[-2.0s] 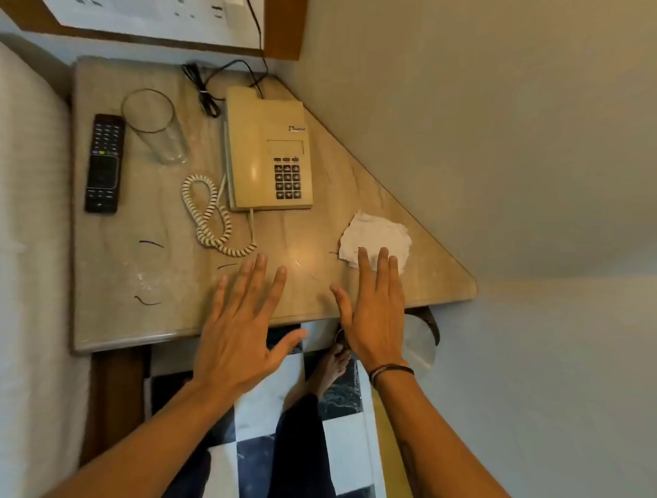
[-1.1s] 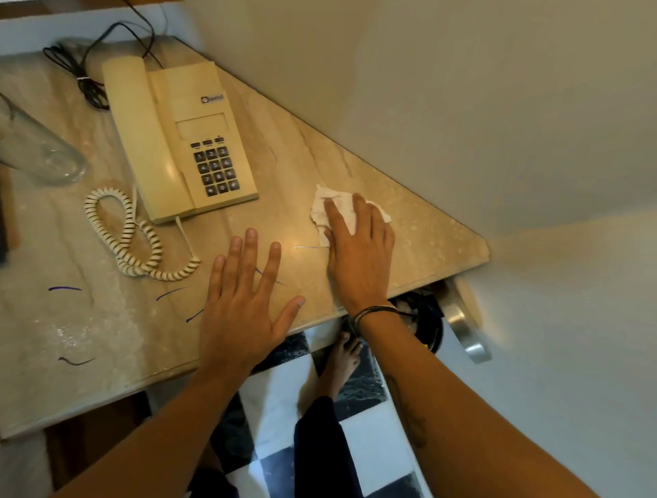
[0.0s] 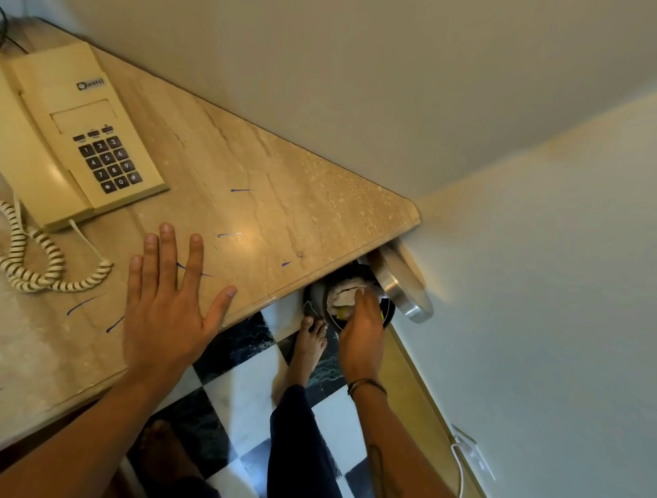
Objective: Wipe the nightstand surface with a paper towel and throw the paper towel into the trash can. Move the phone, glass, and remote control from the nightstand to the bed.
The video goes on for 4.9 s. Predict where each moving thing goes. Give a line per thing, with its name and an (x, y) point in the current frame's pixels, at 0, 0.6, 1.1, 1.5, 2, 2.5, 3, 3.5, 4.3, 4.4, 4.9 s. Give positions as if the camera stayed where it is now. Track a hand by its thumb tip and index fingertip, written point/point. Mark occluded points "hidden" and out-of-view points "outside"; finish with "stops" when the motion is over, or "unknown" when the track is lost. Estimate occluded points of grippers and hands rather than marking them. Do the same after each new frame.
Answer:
beige corded telephone: (74, 133) (74, 133) (74, 133) (74, 133) (70, 125) (89, 137) (51, 111) hidden hidden hidden outside
left hand: (226, 289)/(185, 237) (226, 285)/(183, 236) (188, 311)/(135, 263) (94, 315)/(20, 268) (9, 135)/outside (15, 135)/outside outside unknown
right hand: (355, 318)/(357, 295) (263, 282)/(275, 246) (197, 273)/(208, 227) (117, 276)/(129, 216) (56, 142)/(76, 92) (87, 122)/(98, 78) (44, 95)/(58, 26) unknown

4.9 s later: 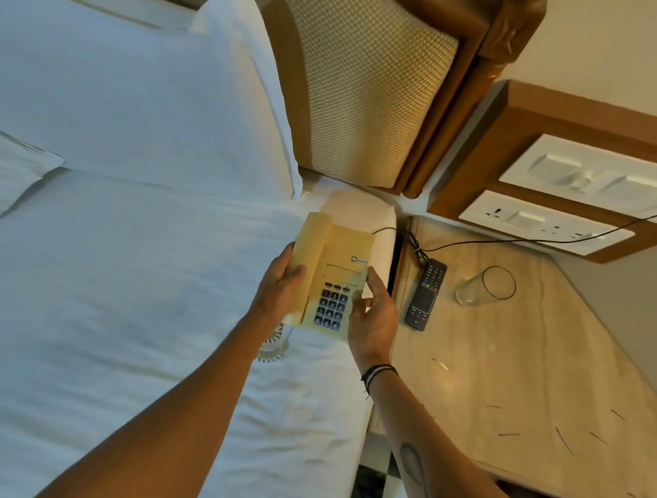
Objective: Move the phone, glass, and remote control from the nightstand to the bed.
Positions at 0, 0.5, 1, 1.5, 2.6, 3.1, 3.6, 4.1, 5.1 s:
clear drinking glass: (487, 285) (487, 285) (487, 285) (487, 285) (490, 285) (461, 336) (350, 366) (302, 353) (299, 355)
left hand: (304, 264)/(299, 246) (298, 266)/(293, 248) (300, 267)/(294, 250) (371, 318)/(346, 277) (430, 381)/(407, 345) (386, 401)/(368, 361) (267, 451)/(244, 412) (265, 450)/(242, 411) (337, 462)/(325, 419)
right hand: (359, 293)/(371, 267) (354, 301)/(364, 272) (354, 299)/(365, 268) (415, 318)/(420, 292) (479, 291)/(511, 270) (441, 346)/(478, 317) (326, 387)/(360, 344) (279, 376)/(313, 328) (422, 383)/(441, 356)

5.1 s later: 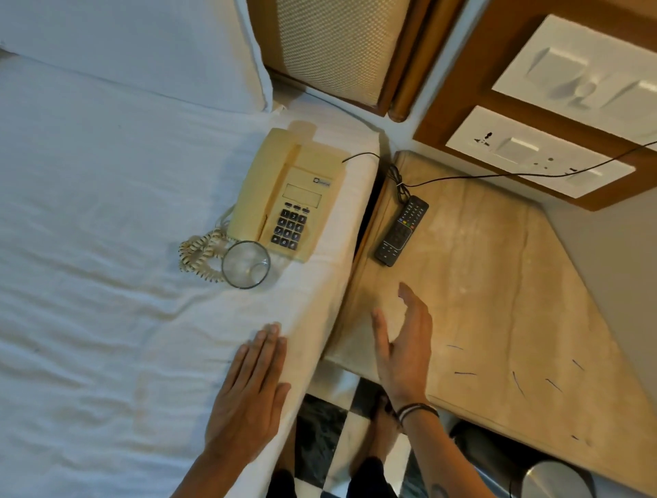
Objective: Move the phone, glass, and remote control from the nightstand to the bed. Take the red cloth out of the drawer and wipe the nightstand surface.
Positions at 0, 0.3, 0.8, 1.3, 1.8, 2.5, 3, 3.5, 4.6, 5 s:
black remote control: (401, 231) (401, 231) (402, 224) (410, 236) (347, 314) (278, 306) (275, 312) stops
left hand: (283, 380)/(275, 338) (327, 342)/(320, 302) (344, 297)/(333, 262) (334, 302)/(323, 267) (268, 367)/(257, 328) (204, 378)/(194, 338) (224, 410)/(217, 365) (349, 420)/(339, 374) (383, 331)/(380, 293) (384, 331)/(381, 294)
right hand: (376, 307)/(402, 284) (408, 298)/(434, 276) (375, 239)/(410, 221) (396, 263)/(429, 230) (327, 340)/(362, 315) (245, 326)/(297, 301) (270, 334)/(317, 316) (401, 392)/(420, 375) (410, 399)/(406, 406) (395, 460)/(389, 470)

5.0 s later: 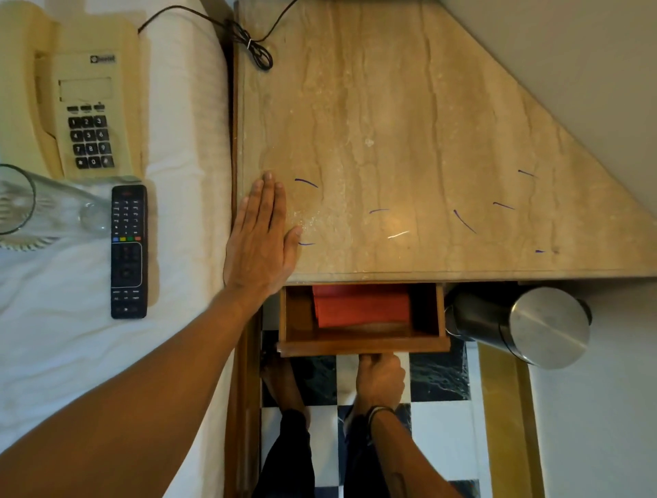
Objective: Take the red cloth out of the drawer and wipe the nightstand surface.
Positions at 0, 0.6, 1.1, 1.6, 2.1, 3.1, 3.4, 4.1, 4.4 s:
wooden drawer: (363, 318) (361, 334) (361, 334) (361, 334) (361, 334) (362, 332) (360, 285) hidden hidden
folded red cloth: (361, 306) (361, 306) (363, 331) (387, 289) (380, 217) (381, 219) (381, 219) (381, 219) (373, 218)
left hand: (293, 226)/(272, 184) (292, 225)/(271, 183) (292, 226)/(271, 183) (293, 225)/(271, 183) (292, 225)/(271, 184) (295, 226)/(270, 184) (293, 225)/(271, 185) (276, 217)/(249, 176) (220, 218)/(190, 174)
right hand: (367, 353)/(365, 364) (348, 331)/(353, 323) (358, 320)/(351, 305) (370, 275)/(370, 270) (342, 219)/(357, 177) (413, 339)/(388, 350) (428, 275)/(382, 273) (386, 243)/(375, 260) (333, 223)/(347, 185)

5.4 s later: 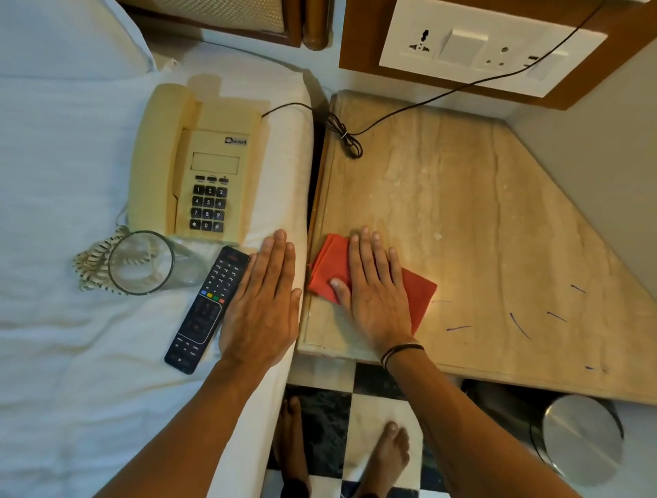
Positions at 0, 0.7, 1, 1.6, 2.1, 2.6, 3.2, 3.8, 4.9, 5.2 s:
folded red cloth: (372, 285) (375, 291) (370, 252) (364, 265) (356, 261) (402, 252) (397, 246) (415, 302) (460, 337) (493, 273)
left hand: (297, 286)/(283, 240) (297, 286)/(282, 242) (295, 287)/(283, 243) (295, 288)/(283, 243) (293, 287)/(282, 243) (293, 289)/(283, 246) (292, 289)/(282, 244) (297, 290)/(284, 245) (376, 280)/(367, 240) (376, 281)/(367, 240)
right hand: (340, 276)/(363, 239) (345, 294)/(359, 256) (344, 245)/(362, 212) (336, 263)/(353, 227) (324, 260)/(339, 223) (382, 241)/(405, 212) (371, 237)/(389, 203) (389, 294)/(409, 259) (448, 329)/(472, 296) (477, 259)/(504, 233)

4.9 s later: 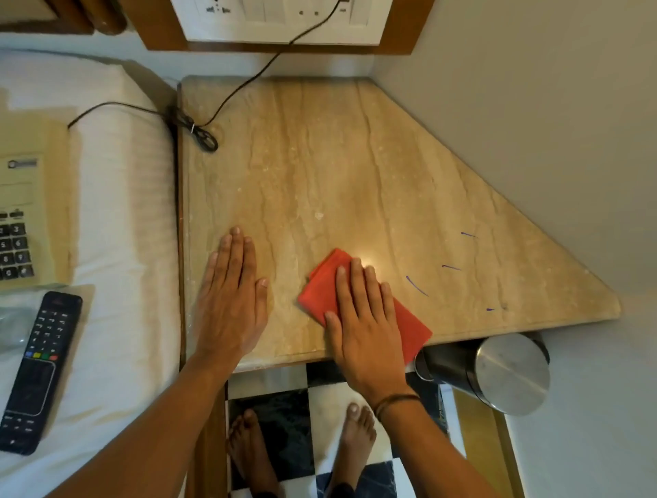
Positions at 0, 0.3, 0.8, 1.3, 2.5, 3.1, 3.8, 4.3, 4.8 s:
folded red cloth: (364, 313) (387, 239) (413, 279) (453, 304) (474, 291) (476, 256) (497, 261) (524, 282) (437, 251)
left hand: (259, 279)/(239, 239) (258, 280)/(240, 239) (307, 262)/(294, 222) (347, 262)/(337, 222) (345, 264)/(336, 224) (344, 263)/(334, 223) (346, 264)/(337, 223) (345, 265)/(334, 225) (340, 261)/(329, 221)
right hand: (344, 311)/(361, 271) (360, 230)/(382, 197) (391, 278)/(413, 244) (427, 294)/(454, 262) (442, 282)/(462, 247) (452, 242)/(479, 215) (470, 246)/(498, 220) (500, 258)/(533, 241) (405, 240)/(422, 202)

